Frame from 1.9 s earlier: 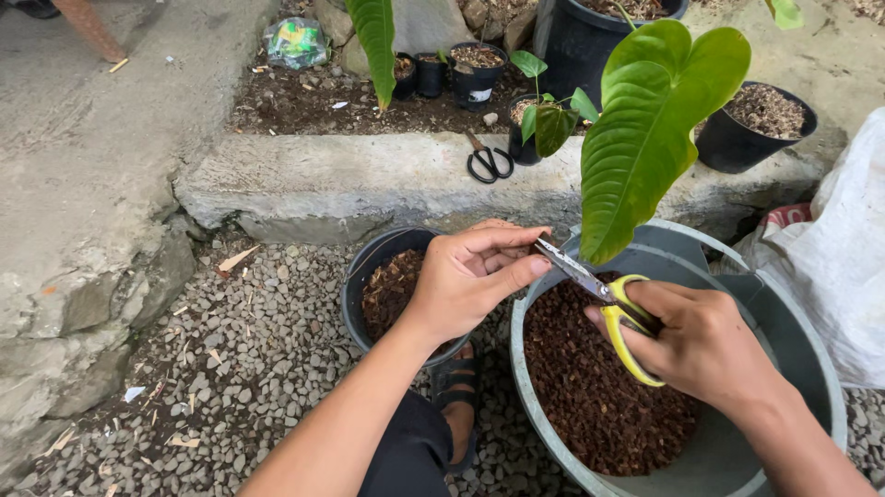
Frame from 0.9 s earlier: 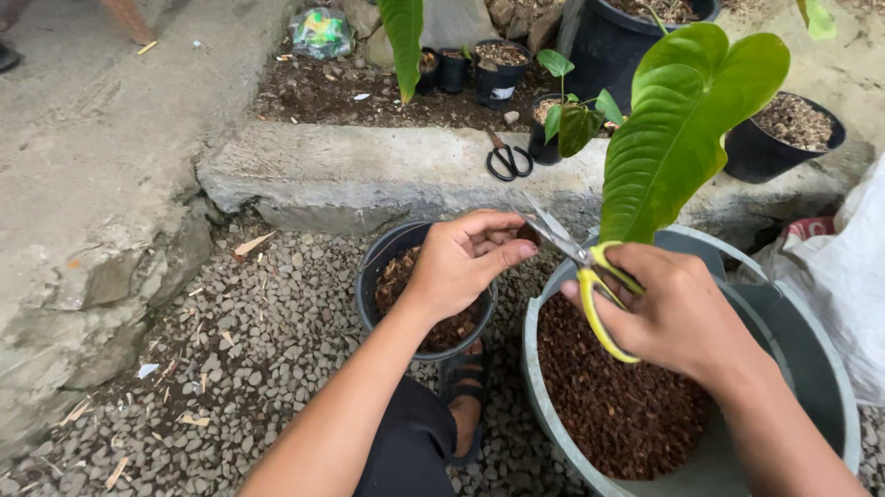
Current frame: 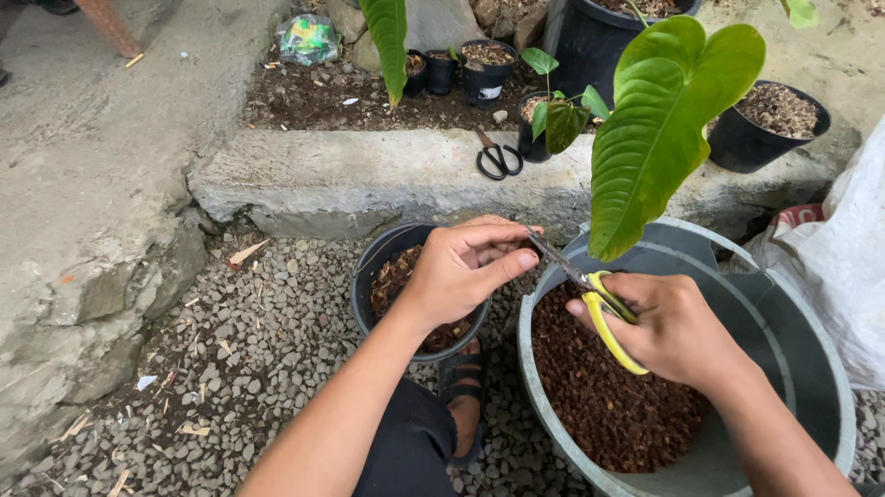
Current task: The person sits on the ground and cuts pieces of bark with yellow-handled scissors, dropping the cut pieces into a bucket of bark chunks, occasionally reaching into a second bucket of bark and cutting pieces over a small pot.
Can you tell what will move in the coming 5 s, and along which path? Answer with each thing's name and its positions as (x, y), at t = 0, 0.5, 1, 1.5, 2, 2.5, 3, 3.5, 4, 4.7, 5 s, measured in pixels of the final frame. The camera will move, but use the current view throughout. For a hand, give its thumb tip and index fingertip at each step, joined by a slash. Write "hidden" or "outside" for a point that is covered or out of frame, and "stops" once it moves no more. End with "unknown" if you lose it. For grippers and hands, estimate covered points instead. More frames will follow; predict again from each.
yellow-handled scissors: (590, 290) (501, 246) (703, 321) (770, 389) (767, 399) (751, 369) (775, 371) (762, 369) (760, 366) (815, 379) (804, 392)
brown bark piece: (532, 247) (475, 247) (618, 243) (803, 310) (791, 310) (733, 279) (733, 266) (764, 292) (747, 290) (716, 294) (722, 330)
left hand: (525, 259)/(534, 234) (501, 261)/(509, 234) (613, 265)/(613, 227) (777, 330)/(790, 289) (777, 306)/(807, 291) (715, 272)/(742, 270) (720, 270)/(729, 254) (755, 295)/(754, 281) (737, 287)/(767, 274) (710, 306)/(718, 292) (723, 340)/(726, 322)
right hand: (581, 312)/(593, 301) (494, 277)/(530, 264) (676, 342)/(655, 335) (744, 398)/(726, 393) (739, 401)/(760, 455) (727, 369)/(718, 415) (740, 376)/(755, 414) (727, 375)/(751, 403) (732, 372)/(750, 430) (786, 391)/(790, 432) (765, 401)/(797, 442)

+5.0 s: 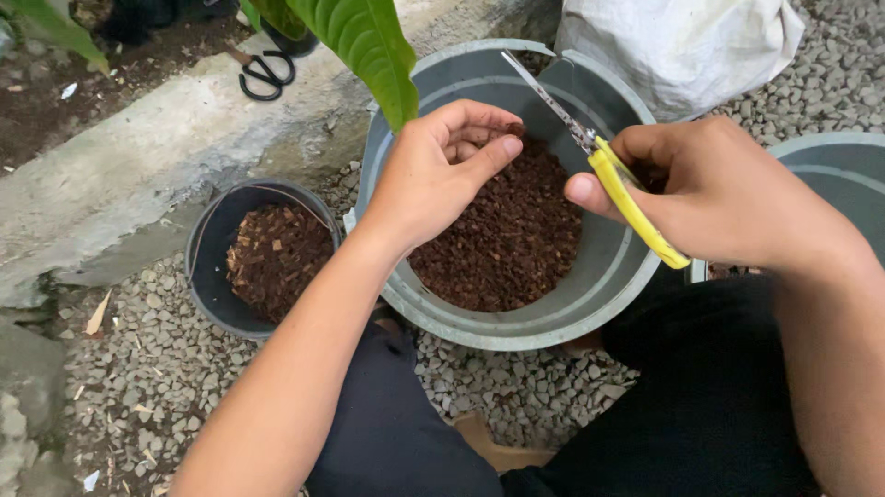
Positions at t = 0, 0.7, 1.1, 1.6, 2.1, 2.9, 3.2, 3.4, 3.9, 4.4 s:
yellow-handled scissors: (597, 156) (567, 165) (548, 170) (554, 185) (550, 187) (582, 122) (562, 154) (560, 159) (549, 178) (530, 185)
brown bark piece: (514, 133) (538, 114) (514, 121) hidden hidden hidden hidden hidden hidden hidden
small reddish-brown bark chip: hidden hidden hidden hidden hidden (499, 103) (507, 107) (527, 117) (516, 134) (499, 154)
left hand: (517, 144)/(518, 122) (523, 129)/(526, 116) (503, 132)/(504, 124) (458, 244)/(462, 237) (503, 253)/(502, 239) (492, 107)/(490, 102) (498, 111)/(505, 107) (511, 125)/(518, 120) (507, 141)/(509, 144) (495, 157)/(495, 163)
right hand: (565, 187)/(612, 205) (539, 201)/(584, 205) (527, 195)/(591, 224) (553, 214)/(609, 218) (556, 223)/(612, 220) (550, 145)/(600, 161) (526, 180)/(583, 194) (528, 186)/(582, 198) (519, 198)/(568, 228) (508, 201)/(566, 238)

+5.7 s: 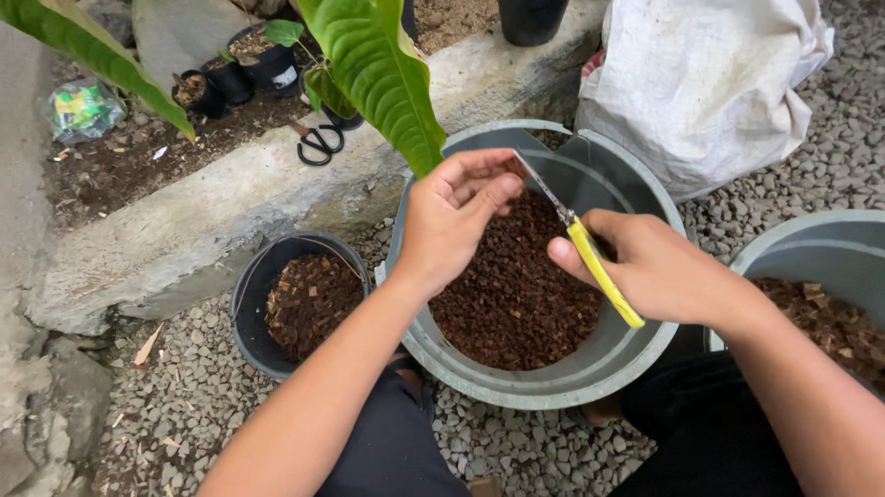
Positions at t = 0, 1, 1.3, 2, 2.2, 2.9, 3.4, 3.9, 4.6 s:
yellow-handled scissors: (575, 228) (565, 229) (569, 234) (579, 224) (577, 225) (584, 224) (570, 233) (544, 234) (565, 227)
small reddish-brown bark chip: (514, 168) (525, 165) (505, 152) (518, 168) (512, 166) (523, 172) (544, 199) (518, 199) (507, 182)
left hand: (510, 183)/(511, 157) (509, 176)/(540, 155) (492, 165)/(515, 150) (513, 181)/(521, 164) (507, 177)/(517, 166) (519, 184)/(520, 173) (533, 210)/(533, 204) (514, 206)/(517, 205) (498, 186)/(503, 174)
right hand: (542, 249)/(584, 266) (544, 247)/(583, 289) (549, 245)/(581, 289) (544, 246)/(611, 263) (544, 251)/(604, 268) (553, 249)/(608, 268) (537, 258)/(589, 264) (522, 254)/(566, 278) (536, 248)/(567, 256)

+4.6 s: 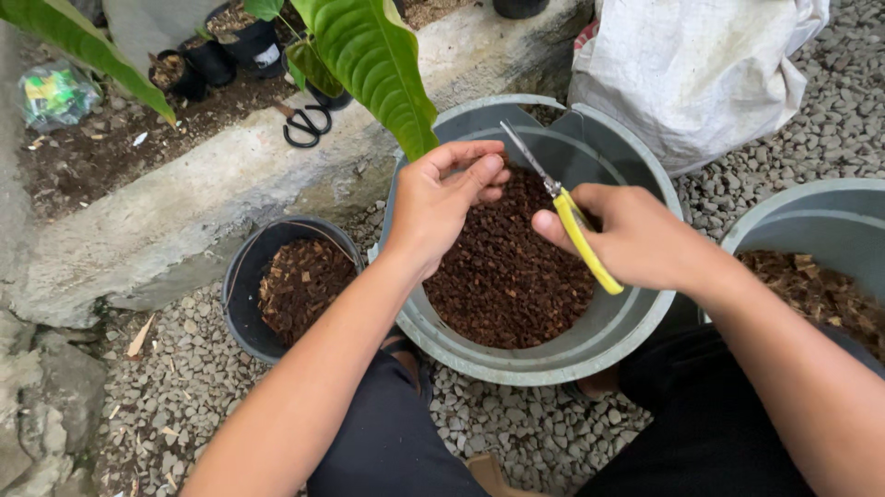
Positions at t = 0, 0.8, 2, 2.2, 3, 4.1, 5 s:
yellow-handled scissors: (561, 202) (513, 216) (751, 418) (743, 417) (748, 413) (884, 263) (554, 184)
dark square bark chunk: hidden hidden hidden hidden hidden (820, 290) (469, 140)
left hand: (492, 161)/(497, 149) (460, 177)/(463, 170) (377, 236)/(384, 239) (378, 252)/(400, 248) (377, 257)/(382, 228) (564, 238)/(590, 197) (471, 170)/(460, 130)
right hand: (532, 223)/(563, 232) (488, 229)/(501, 256) (721, 415)/(754, 438) (708, 407)/(743, 436) (726, 409)/(735, 426) (829, 312)/(829, 283) (538, 231)/(563, 178)

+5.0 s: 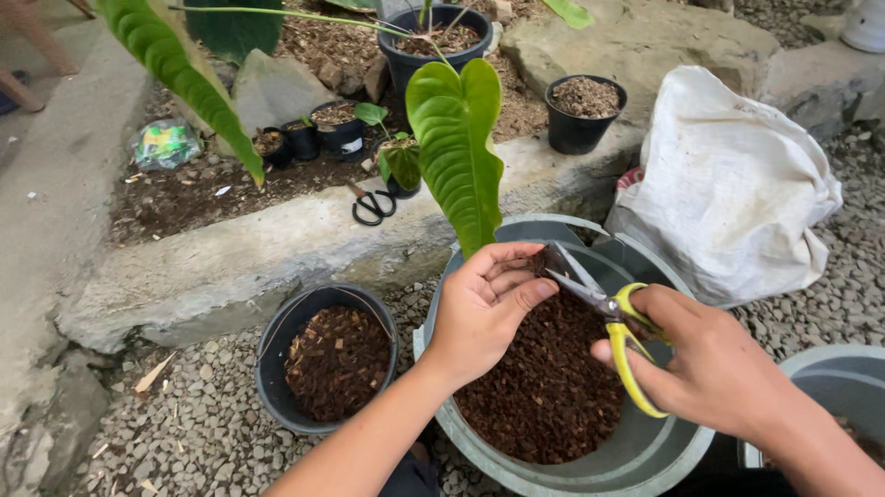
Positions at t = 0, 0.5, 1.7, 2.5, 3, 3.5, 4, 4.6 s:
yellow-handled scissors: (617, 313) (633, 327) (401, 341) (436, 344) (438, 338) (379, 343) (346, 336) (432, 303)
dark square bark chunk: (545, 262) (568, 279) (275, 252) (378, 299) (372, 296) (277, 265) (274, 229) (347, 237)
left hand: (545, 288)/(536, 252) (572, 312)/(559, 268) (276, 265)/(264, 240) (374, 319)/(367, 287) (376, 314)/(372, 281) (282, 279)/(269, 246) (289, 244)/(262, 221) (355, 259)/(337, 229)
right hand: (600, 353)/(624, 309) (615, 351)/(651, 329) (390, 369)/(424, 353) (420, 363)/(446, 338) (428, 361)/(440, 348) (364, 363)/(391, 360) (325, 347)/(367, 360) (414, 329)/(419, 325)

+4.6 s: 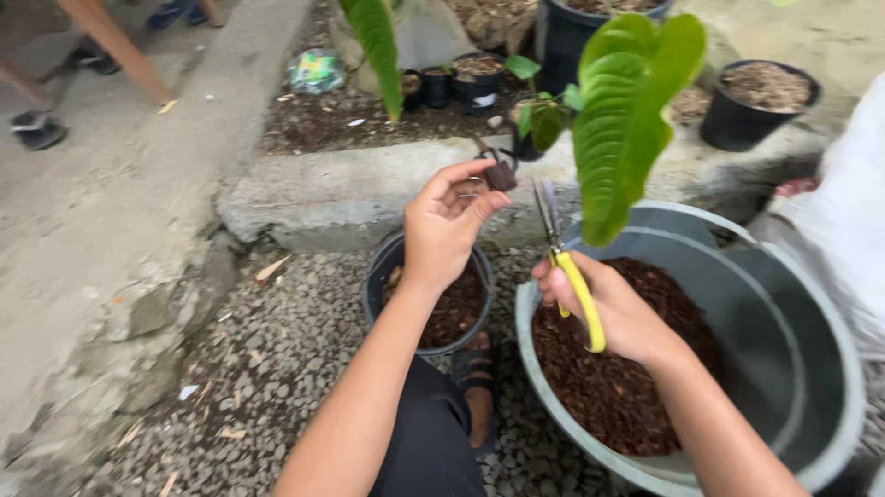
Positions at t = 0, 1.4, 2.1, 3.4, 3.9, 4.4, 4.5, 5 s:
yellow-handled scissors: (561, 258) (783, 335) (806, 341) (830, 344) (807, 333) (798, 339) (795, 339) (775, 329)
dark square bark chunk: (499, 175) (795, 249) (806, 256) (759, 242) (803, 270) (795, 293) (792, 292) (763, 285)
left hand: (502, 198)/(491, 165) (769, 240)/(802, 229) (792, 261)/(794, 248) (748, 243)/(765, 221) (798, 283)/(801, 261) (789, 292)/(786, 288) (784, 294)/(782, 287) (759, 284)/(759, 279)
right hand: (543, 277)/(537, 278) (756, 340)/(768, 396) (771, 352)/(781, 365) (805, 348)/(796, 394) (781, 337)/(771, 371) (768, 337)/(770, 372) (767, 340)/(770, 367) (748, 328)/(759, 389)

